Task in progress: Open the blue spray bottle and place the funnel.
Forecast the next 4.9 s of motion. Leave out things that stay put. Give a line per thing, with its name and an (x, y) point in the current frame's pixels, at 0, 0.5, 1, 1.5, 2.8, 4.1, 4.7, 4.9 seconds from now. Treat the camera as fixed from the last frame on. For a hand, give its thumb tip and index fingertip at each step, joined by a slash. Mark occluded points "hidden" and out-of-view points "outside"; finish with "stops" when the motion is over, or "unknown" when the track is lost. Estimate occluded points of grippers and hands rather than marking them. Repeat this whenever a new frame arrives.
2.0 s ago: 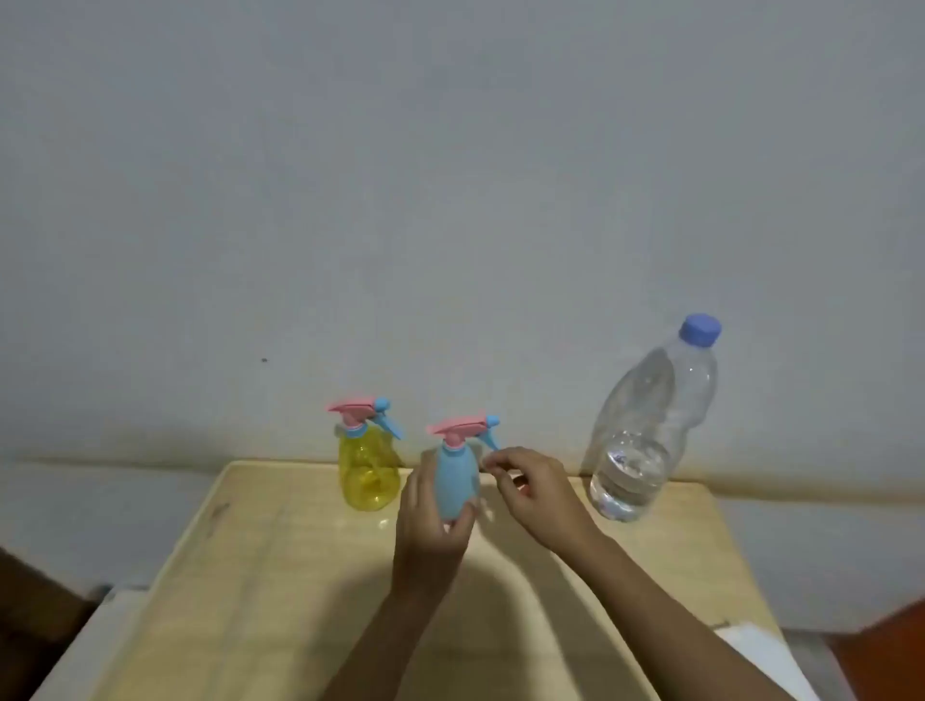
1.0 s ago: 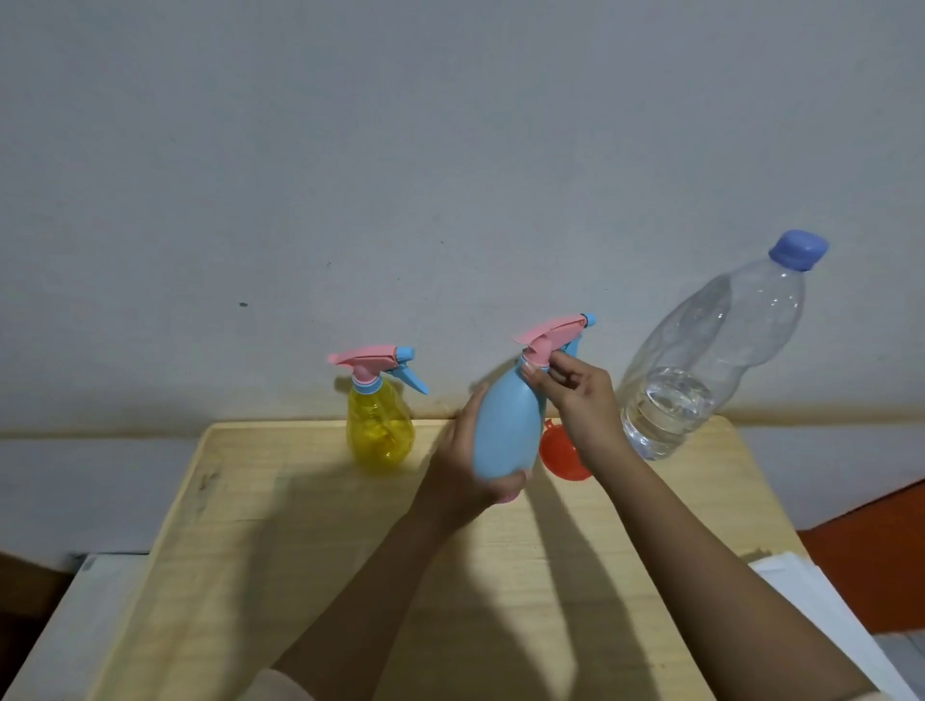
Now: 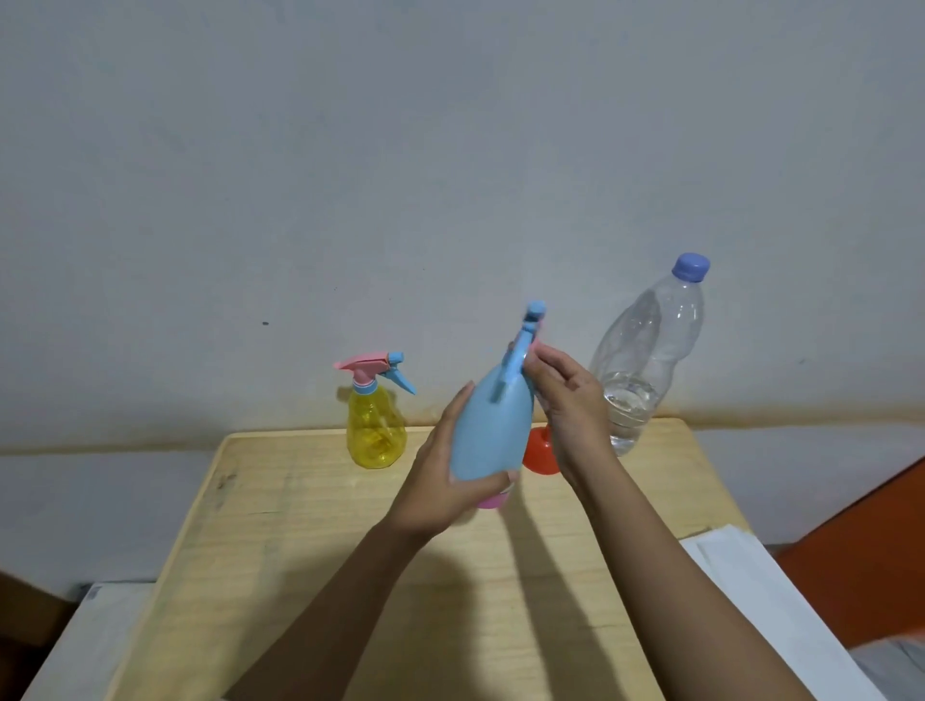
blue spray bottle body: (491, 426) (484, 423) (467, 445) (441, 467) (432, 502) (440, 501) stops
pink and blue spray head with tube: (528, 332) (541, 323) (570, 286) (593, 343) (492, 517) stops
red funnel: (541, 451) (541, 451) (541, 451) (541, 451) (539, 447) (543, 428) (462, 442) (433, 445)
left hand: (516, 473)/(476, 382) (510, 469)/(466, 377) (490, 489)/(452, 400) (466, 511)/(433, 430) (452, 520)/(413, 465) (456, 521)/(417, 467) stops
right hand: (520, 356)/(521, 351) (518, 358)/(505, 354) (534, 303)/(532, 299) (563, 353)/(557, 359) (522, 473)/(546, 448) (518, 444)/(556, 415) (428, 467)/(450, 405) (405, 463)/(426, 403)

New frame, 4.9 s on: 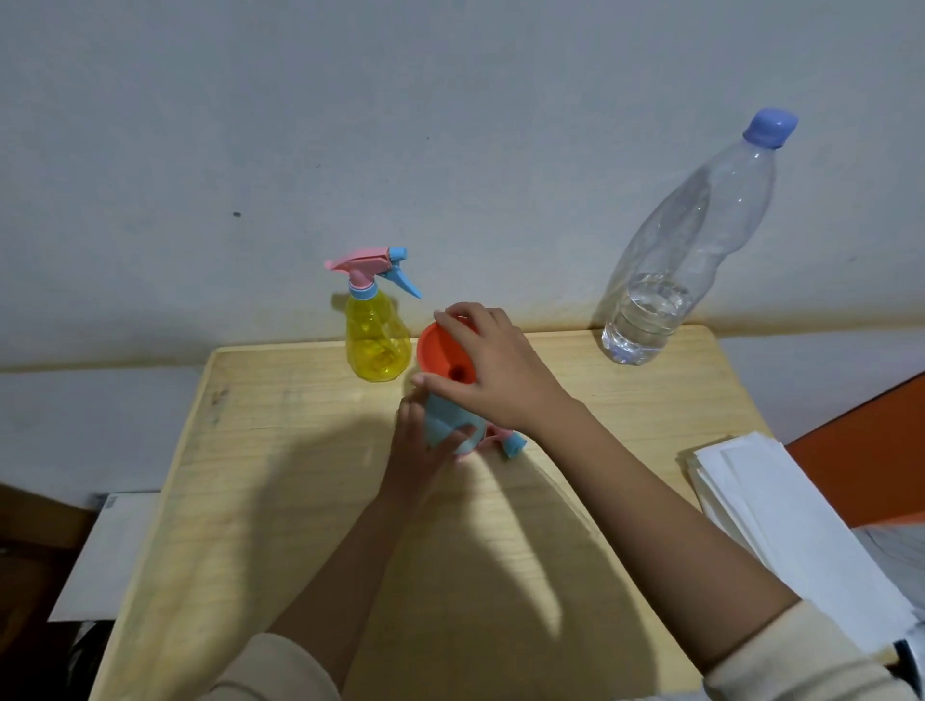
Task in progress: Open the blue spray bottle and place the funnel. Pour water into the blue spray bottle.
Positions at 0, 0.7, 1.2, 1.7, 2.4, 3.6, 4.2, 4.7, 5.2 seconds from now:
clear plastic water bottle: (694, 249) (694, 249) (700, 243) (726, 273) (768, 454) (770, 468) (774, 470) (758, 467) (746, 444)
blue bottle cap: (770, 127) (770, 127) (765, 129) (793, 161) (900, 345) outside outside (890, 268) (529, 511)
left hand: (473, 428)/(431, 379) (474, 429)/(426, 410) (735, 238)/(670, 188) (758, 270)/(711, 192) (832, 473)/(774, 344) (907, 343)/outside outside (887, 270)/(856, 230) (545, 517)/(532, 491)
right hand: (416, 373)/(436, 306) (469, 346)/(485, 295) (656, 296)/(716, 257) (660, 327)/(697, 292) (664, 484)/(741, 423) (724, 428)/(813, 338) (711, 426)/(803, 335) (704, 428)/(807, 335) (677, 469)/(763, 392)

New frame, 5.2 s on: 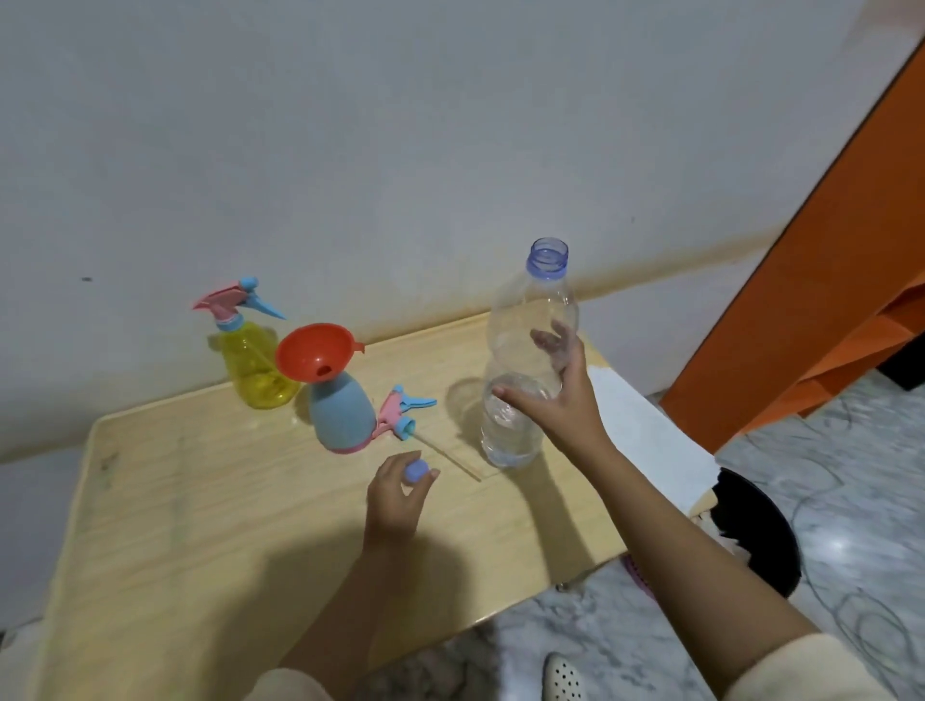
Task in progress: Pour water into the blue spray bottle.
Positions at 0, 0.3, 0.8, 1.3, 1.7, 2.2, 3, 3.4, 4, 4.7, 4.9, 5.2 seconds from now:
clear plastic water bottle: (529, 357) (527, 350) (503, 345) (452, 355) (466, 364) (478, 371) (482, 374) (483, 375) (477, 378) (539, 324) (538, 330) (542, 331)
blue bottle cap: (415, 471) (413, 488) stops
left hand: (435, 476)/(422, 460) (428, 492)/(418, 469) (539, 362)/(468, 301) (428, 332)/(352, 314) (428, 344)/(365, 339) (417, 356)/(366, 359) (414, 365)/(369, 369) (415, 365)/(372, 369) (444, 345)/(370, 321) (562, 313)/(515, 244) (560, 322)/(517, 258) (559, 325)/(521, 262)
right hand: (493, 391)/(546, 322) (493, 385)/(533, 328) (483, 414)/(515, 339) (478, 401)/(461, 309) (500, 409)/(469, 318) (503, 415)/(467, 326) (505, 419)/(466, 332) (505, 416)/(466, 328) (494, 431)/(485, 326) (506, 385)/(552, 306) (507, 390)/(548, 316) (507, 390)/(551, 319)

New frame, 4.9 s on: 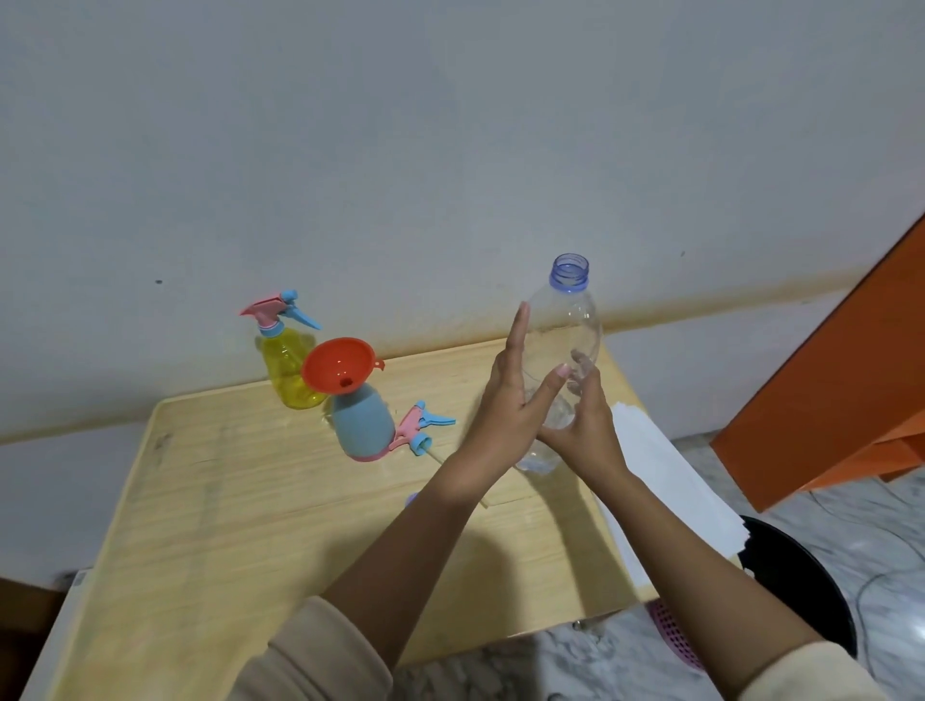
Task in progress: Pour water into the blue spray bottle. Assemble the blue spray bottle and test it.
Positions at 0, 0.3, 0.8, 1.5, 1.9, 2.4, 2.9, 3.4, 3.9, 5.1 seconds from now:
blue spray bottle body: (361, 423) (361, 423) (361, 423) (361, 423) (361, 423) (361, 423) (361, 423) (361, 423) (361, 423) (332, 464)
pink and blue spray head with tube: (413, 426) (413, 426) (413, 426) (413, 426) (413, 426) (413, 426) (413, 426) (413, 426) (406, 426) (319, 396)
red funnel: (340, 366) (340, 366) (340, 366) (340, 366) (334, 368) (325, 383) (435, 473) (439, 478) stops
left hand: (568, 364)/(529, 297) (567, 368)/(530, 303) (550, 366)/(523, 320) (368, 418)/(337, 402) (364, 410)/(345, 404) (358, 443)/(330, 418) (345, 460)/(322, 423) stops
right hand: (517, 423)/(568, 352) (517, 422)/(570, 355) (537, 420)/(584, 380) (349, 401)/(382, 333) (314, 397)/(347, 334) (305, 412)/(339, 358) (419, 496)/(456, 438) (421, 489)/(464, 429) (417, 447)/(419, 446) (310, 433)/(309, 415)

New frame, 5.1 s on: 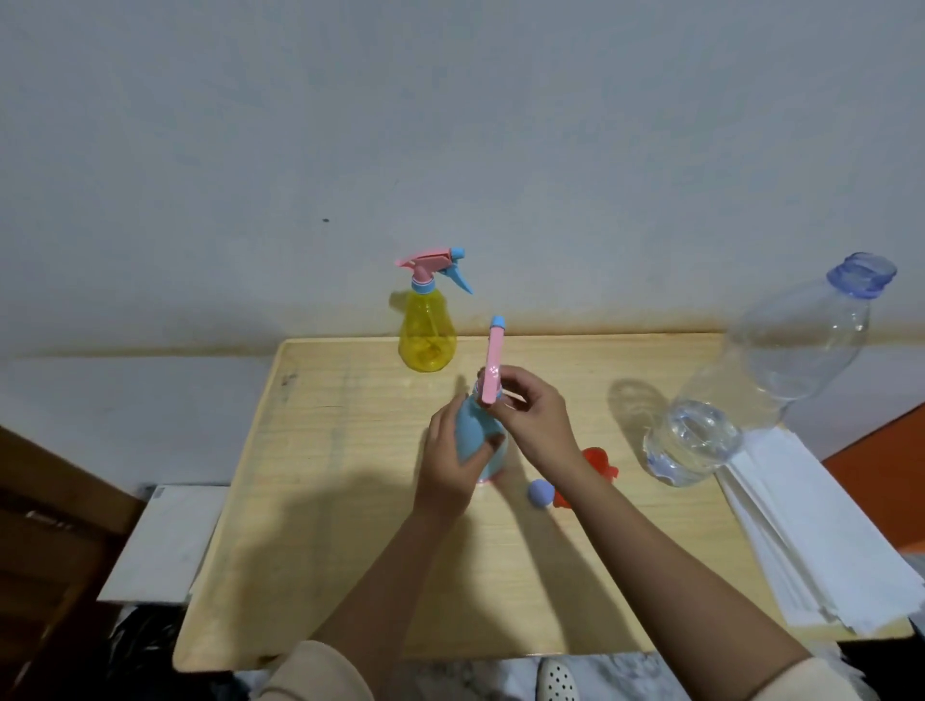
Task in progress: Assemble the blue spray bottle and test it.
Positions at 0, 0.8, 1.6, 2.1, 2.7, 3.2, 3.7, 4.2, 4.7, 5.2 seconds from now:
blue spray bottle body: (480, 434) (497, 398) (536, 390) (539, 372) (548, 378) (541, 373) (574, 422) (519, 521) (416, 656) (359, 693)
pink and blue spray head with tube: (493, 361) (520, 302) (566, 251) (582, 230) (599, 237) (596, 241) (599, 238) (533, 358) (419, 451) (373, 497)
left hand: (500, 435)/(468, 393) (519, 441)/(474, 376) (550, 423)/(508, 338) (553, 402)/(508, 321) (564, 410)/(517, 323) (566, 412)/(496, 317) (562, 447)/(521, 352) (542, 517)/(453, 431) (403, 581)/(375, 553) (316, 611)/(292, 601)
right hand: (480, 398)/(479, 380) (515, 336)/(503, 326) (545, 291)/(537, 288) (560, 276)/(544, 273) (556, 281)/(551, 271) (557, 282)/(564, 262) (565, 284)/(538, 280) (472, 374)/(509, 362) (400, 470)/(417, 484) (367, 511)/(364, 525)

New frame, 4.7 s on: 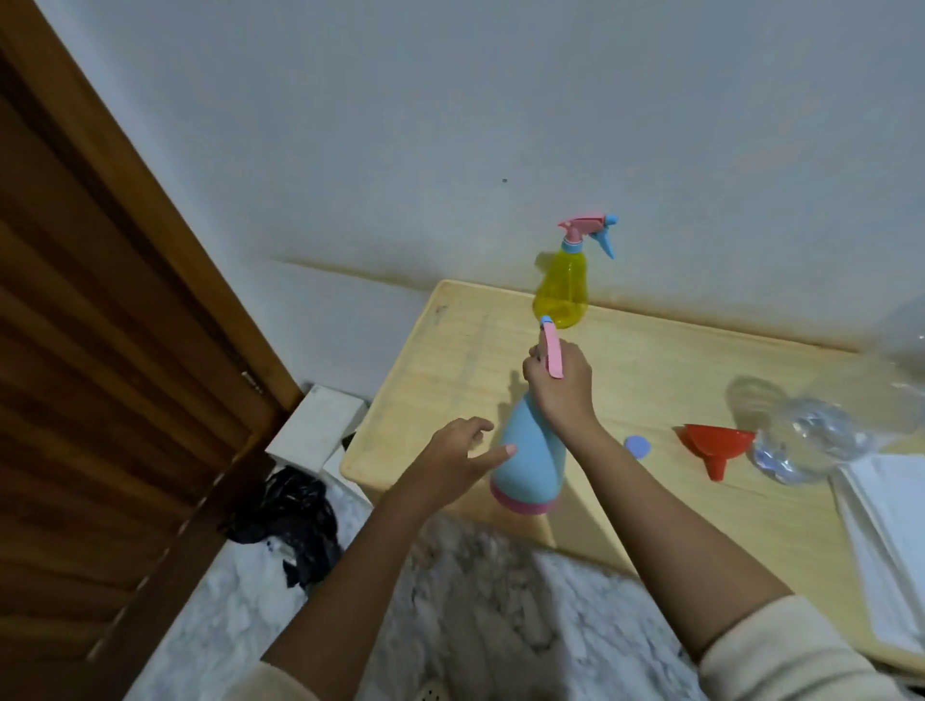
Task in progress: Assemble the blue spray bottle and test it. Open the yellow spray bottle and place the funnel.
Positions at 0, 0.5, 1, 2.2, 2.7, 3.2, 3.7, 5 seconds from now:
blue spray bottle body: (529, 455) (482, 496) (462, 497) (468, 475) (585, 364) (657, 311) (661, 285) (648, 268)
pink and blue spray head with tube: (551, 348) (492, 387) (464, 384) (495, 365) (632, 284) (687, 249) (693, 238) (677, 231)
left hand: (513, 447)/(492, 431) (438, 464)/(420, 456) (423, 449)/(409, 447) (438, 441)/(441, 437) (609, 385)/(588, 346) (666, 330)/(653, 303) (664, 303)/(657, 276) (581, 309)/(553, 259)
right hand: (531, 364)/(542, 375) (492, 401)/(488, 409) (467, 402)/(468, 410) (490, 384)/(494, 385) (581, 309)/(633, 290) (658, 275)/(697, 252) (667, 257)/(710, 249) (590, 231)/(595, 234)

